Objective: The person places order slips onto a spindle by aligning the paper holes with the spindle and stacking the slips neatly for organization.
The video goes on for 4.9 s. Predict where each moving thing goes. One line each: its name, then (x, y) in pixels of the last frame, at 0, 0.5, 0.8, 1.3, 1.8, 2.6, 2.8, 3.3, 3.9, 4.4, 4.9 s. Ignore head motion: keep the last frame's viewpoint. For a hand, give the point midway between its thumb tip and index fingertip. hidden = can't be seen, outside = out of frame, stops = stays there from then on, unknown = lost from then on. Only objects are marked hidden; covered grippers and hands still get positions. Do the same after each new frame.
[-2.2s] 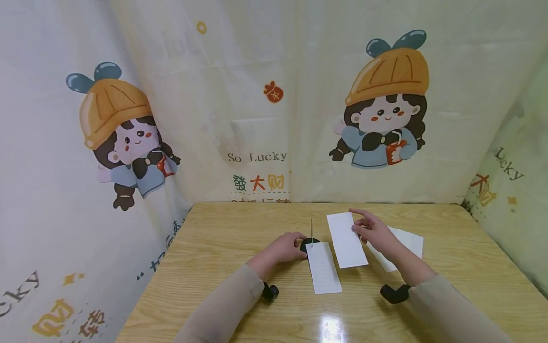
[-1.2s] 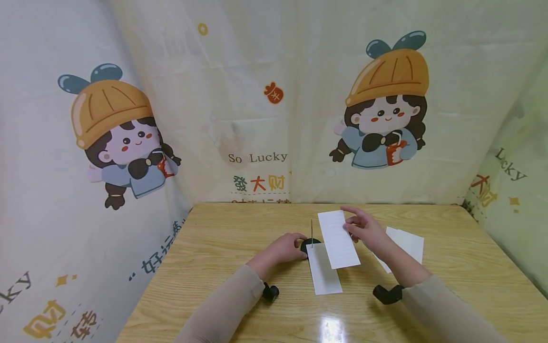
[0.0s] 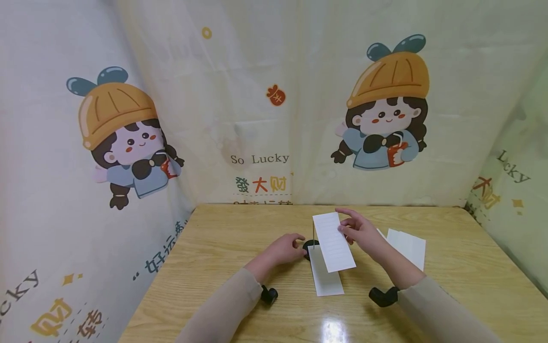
left hand: (306, 248) (304, 237) (303, 229) (308, 220) stops

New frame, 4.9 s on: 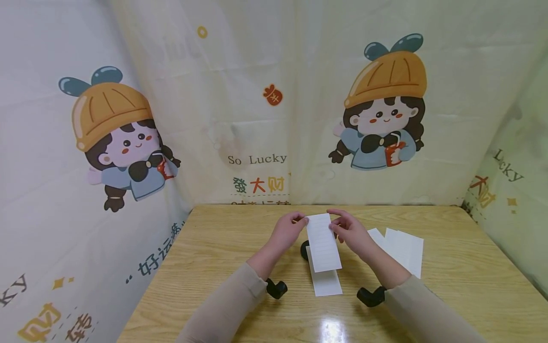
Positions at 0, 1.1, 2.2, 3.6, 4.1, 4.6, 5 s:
white lined order slip: (324, 242) (324, 248) (322, 250) (323, 258) (323, 261) (323, 264) (323, 266)
left hand: (309, 221) (310, 226) (309, 227) (308, 236) (309, 240) (309, 244) (308, 247)
right hand: (329, 219) (329, 224) (328, 228) (327, 236) (327, 241) (327, 244) (327, 247)

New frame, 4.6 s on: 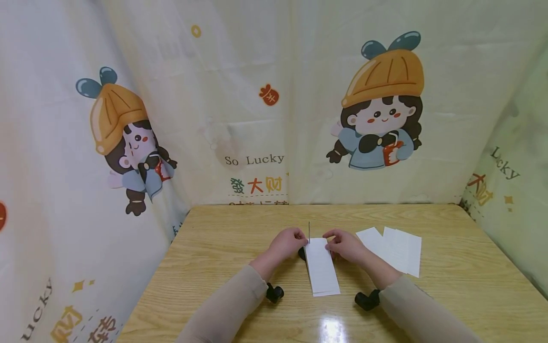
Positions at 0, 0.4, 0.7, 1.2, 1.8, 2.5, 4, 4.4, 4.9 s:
right hand: (325, 245) (325, 247) (325, 248) (324, 250) (324, 250) (327, 250) (364, 247) (381, 247) (398, 244)

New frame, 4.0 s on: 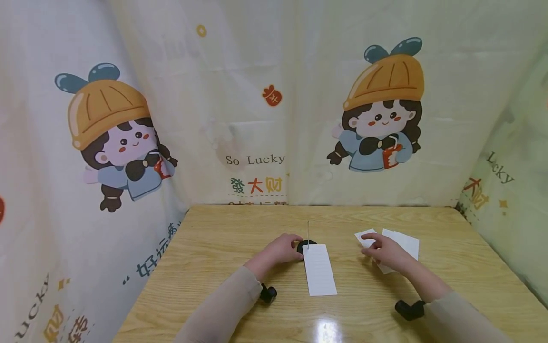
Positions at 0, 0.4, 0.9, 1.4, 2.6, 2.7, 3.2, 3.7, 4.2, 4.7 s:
right hand: (363, 248) (380, 248) (396, 245) (405, 244) (408, 244) (408, 244) (407, 245) (406, 245) (405, 244) (405, 241)

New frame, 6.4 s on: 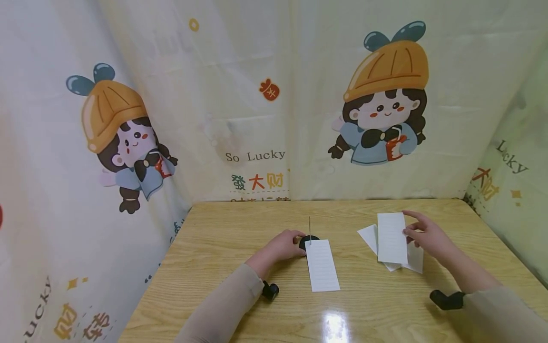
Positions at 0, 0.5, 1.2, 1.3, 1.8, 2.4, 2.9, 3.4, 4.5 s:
white lined order slip: (392, 238) (383, 238) (371, 237) (367, 236) (354, 234) (343, 235) (337, 235) (333, 236) (327, 238)
left hand: (307, 247) (306, 248) (306, 248) (307, 248) (307, 248) (307, 248) (306, 248) (306, 247) (301, 223)
right hand: (407, 222) (396, 222) (383, 220) (379, 219) (364, 217) (353, 217) (346, 216) (342, 217) (335, 218)

